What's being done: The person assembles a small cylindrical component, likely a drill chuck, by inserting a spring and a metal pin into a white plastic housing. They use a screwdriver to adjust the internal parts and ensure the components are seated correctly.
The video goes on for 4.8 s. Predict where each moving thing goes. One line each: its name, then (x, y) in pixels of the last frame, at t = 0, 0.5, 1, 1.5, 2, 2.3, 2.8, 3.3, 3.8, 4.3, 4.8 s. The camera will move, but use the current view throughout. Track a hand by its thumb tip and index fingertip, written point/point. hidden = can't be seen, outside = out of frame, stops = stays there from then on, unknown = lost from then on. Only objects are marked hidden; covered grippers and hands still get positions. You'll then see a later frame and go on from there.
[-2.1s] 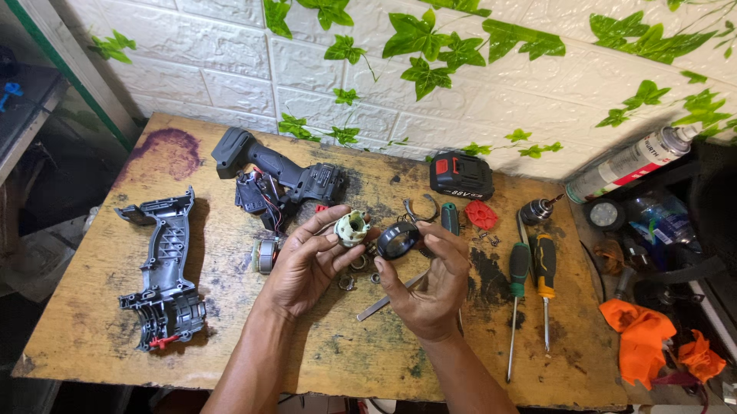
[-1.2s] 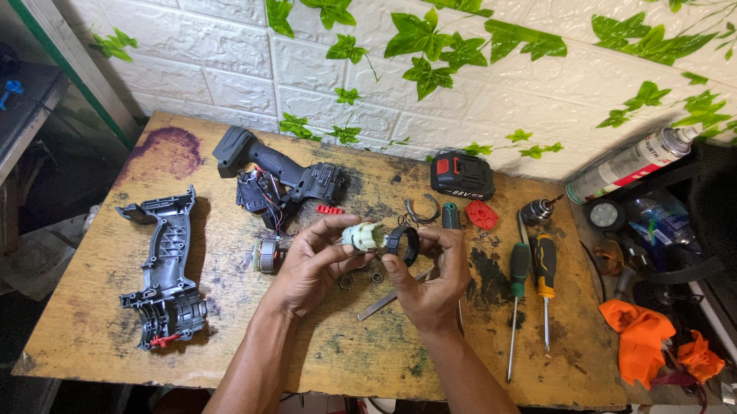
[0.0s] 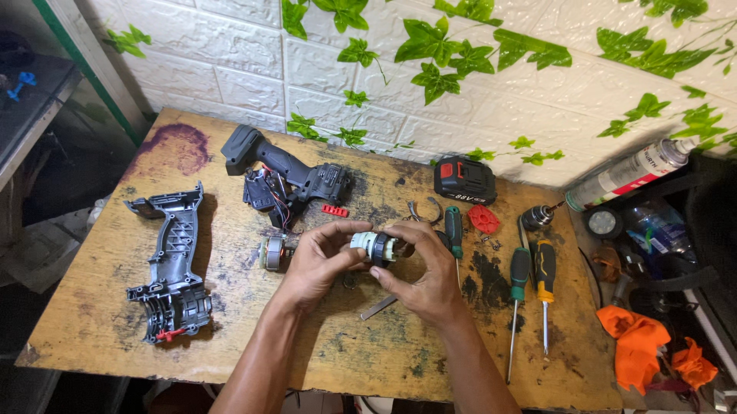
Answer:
white plastic gearbox housing: (371, 246) (370, 247) (379, 269) (378, 279) (375, 253) (371, 237) (363, 246) (362, 248) (350, 239) (347, 234) (349, 233)
black plastic ring collar: (380, 250) (376, 249) (378, 268) (380, 278) (378, 256) (386, 233) (381, 237) (383, 236) (394, 230) stops
left hand: (365, 253)/(367, 226) (370, 258)/(371, 229) (361, 265)/(379, 244) (360, 265)/(384, 252) (360, 253)/(368, 229) (368, 268)/(363, 226) (373, 267)/(361, 221) (372, 266)/(360, 221) (359, 260)/(341, 214) (354, 249)/(337, 210) (348, 247)/(336, 211)
right hand: (374, 268)/(385, 226) (371, 265)/(379, 226) (356, 289)/(383, 240) (352, 304)/(386, 251) (360, 280)/(386, 236) (377, 258)/(387, 220) (391, 244)/(388, 211) (395, 247)/(388, 210) (409, 243)/(396, 207) (415, 242)/(399, 206) (415, 244)/(406, 206)

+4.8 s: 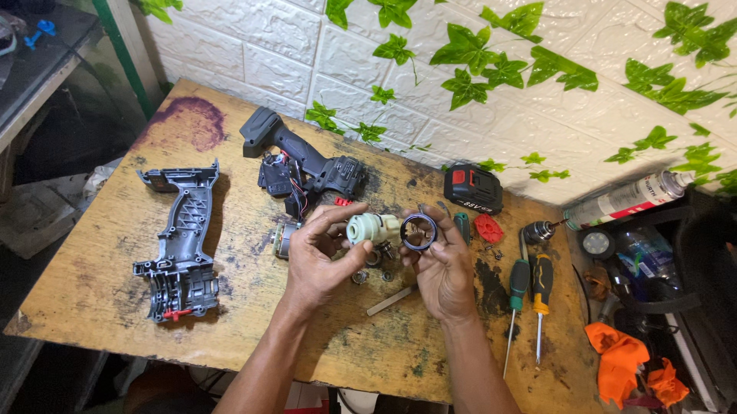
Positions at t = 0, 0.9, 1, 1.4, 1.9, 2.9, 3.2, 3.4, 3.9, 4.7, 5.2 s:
white plastic gearbox housing: (372, 229) (384, 242) (386, 243) (385, 244) (383, 243) (388, 250) stops
black plastic ring collar: (418, 231) (403, 236) (404, 237) (401, 239) stops
left hand: (370, 242)/(360, 205) (383, 260)/(381, 220) (386, 263)/(384, 222) (392, 261)/(385, 219) (391, 260)/(384, 220) (395, 265)/(389, 225) (396, 266)/(390, 227) (396, 264)/(384, 225) stops
right hand: (433, 246)/(426, 208) (405, 251)/(409, 213) (405, 251)/(407, 213) (410, 251)/(408, 216) (409, 250)/(404, 214) (412, 244)/(399, 206) (416, 245)/(400, 215) (417, 245)/(402, 219) stops

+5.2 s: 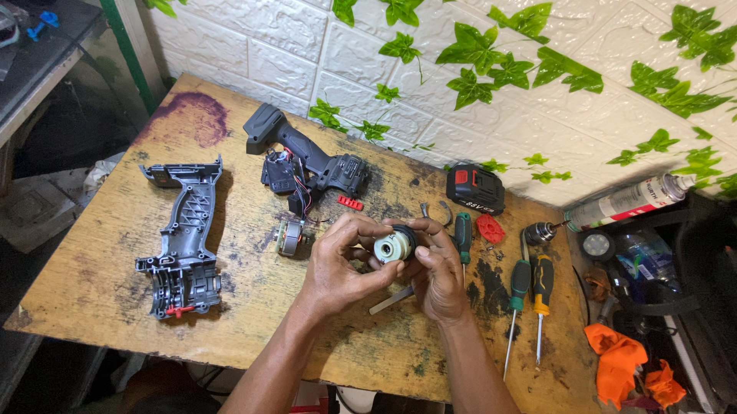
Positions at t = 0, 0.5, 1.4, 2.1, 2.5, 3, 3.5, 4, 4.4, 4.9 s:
white plastic gearbox housing: (391, 246) (389, 245) (389, 242) (381, 241) (379, 242) (376, 245) (377, 246) (394, 244) (386, 270) (380, 275)
black plastic ring collar: (403, 240) (402, 241) (404, 242) (396, 241) (393, 242) (388, 246) (389, 247) (387, 244) (388, 270) (384, 273)
left hand: (401, 263)/(389, 227) (401, 262)/(388, 224) (392, 252)/(387, 219) (384, 249)/(380, 223) (385, 250)/(383, 225) (384, 252)/(380, 229) (386, 252)/(382, 231) (373, 237)/(389, 218) (388, 237)/(405, 232) (386, 236)/(411, 227)
right hand: (422, 247)/(410, 222) (418, 252)/(404, 218) (416, 251)/(406, 219) (395, 259)/(396, 223) (395, 258)/(393, 227) (389, 264)/(390, 233) (390, 266)/(391, 233) (386, 263)/(404, 224) (370, 293)/(396, 247) (365, 293)/(394, 242)

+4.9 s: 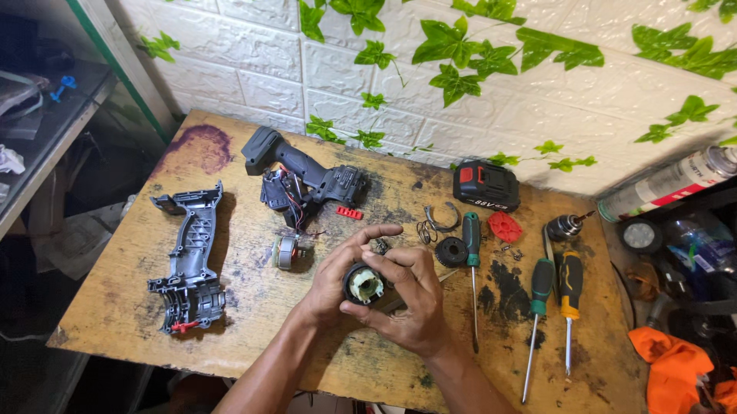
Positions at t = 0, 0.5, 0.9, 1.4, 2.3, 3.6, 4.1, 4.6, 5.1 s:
left hand: (368, 245)/(397, 234) (362, 253)/(388, 234) (362, 252)/(384, 237) (369, 261)/(392, 251) (368, 254)/(396, 252) (369, 256)/(390, 247) (369, 250)/(392, 251) (369, 254)/(395, 255) (373, 261)/(395, 245)
right hand: (346, 305)/(370, 252) (341, 308)/(368, 260) (337, 306)/(369, 262) (339, 313)/(367, 269) (343, 315)/(366, 269) (339, 307)/(371, 262) (339, 314)/(365, 266) (343, 319)/(360, 269) (337, 328)/(360, 263)

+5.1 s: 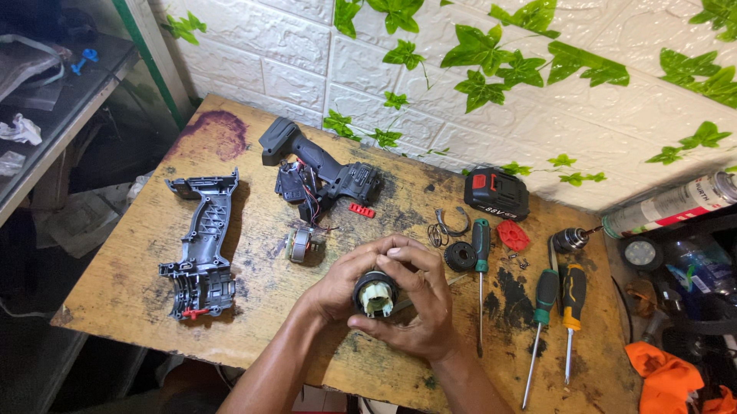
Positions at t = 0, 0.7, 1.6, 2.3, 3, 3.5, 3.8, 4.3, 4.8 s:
white plastic gearbox housing: (375, 297) (379, 296) (377, 293) (382, 267) (379, 280) (381, 282) (377, 285) (383, 282) (376, 280)
black plastic ring collar: (374, 293) (374, 292) (373, 290) (375, 266) (374, 278) stops
left hand: (388, 259)/(410, 246) (389, 259)/(414, 246) (389, 252)/(418, 248) (366, 234)/(387, 229) (384, 249)/(403, 243) (384, 247)/(403, 241) (382, 241)/(404, 247) (384, 249)/(404, 243) (384, 241)/(404, 247)
right hand: (353, 324)/(381, 260) (356, 316)/(373, 265) (357, 316)/(372, 265) (373, 282)/(383, 245) (359, 302)/(382, 250) (356, 303)/(388, 257) (358, 304)/(379, 255) (356, 304)/(393, 259) (355, 302)/(382, 254)

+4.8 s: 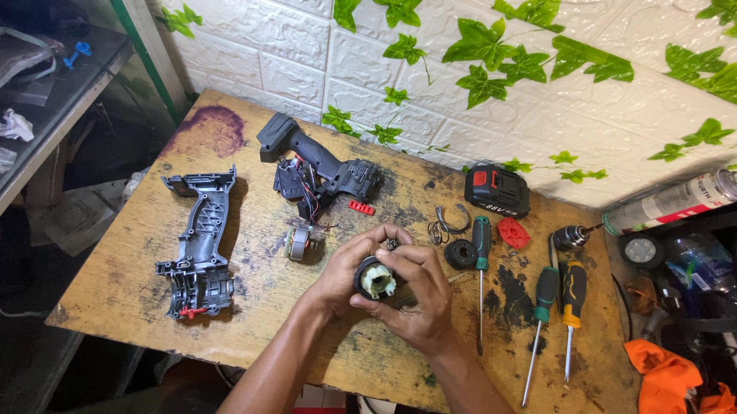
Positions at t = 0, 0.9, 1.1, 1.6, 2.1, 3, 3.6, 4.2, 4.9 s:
white plastic gearbox housing: (377, 279) (391, 248) (395, 249) (395, 252) (393, 248) (388, 250) (395, 251) (396, 256) (397, 258)
black plastic ring collar: (374, 278) (398, 250) (408, 247) stops
left hand: (385, 239)/(405, 245) (384, 265)/(393, 225) (397, 268)/(392, 225) (400, 270)/(392, 236) (388, 258)/(394, 230) (390, 250)/(389, 237) (396, 256)/(390, 233) (413, 280)/(394, 240) (416, 278)/(397, 239)
right hand: (355, 302)/(383, 254) (394, 275)/(403, 230) (412, 267)/(415, 223) (409, 267)/(412, 224) (405, 267)/(412, 231) (402, 272)/(407, 237) (409, 269)/(414, 230) (422, 261)/(413, 223) (423, 267)/(412, 228)

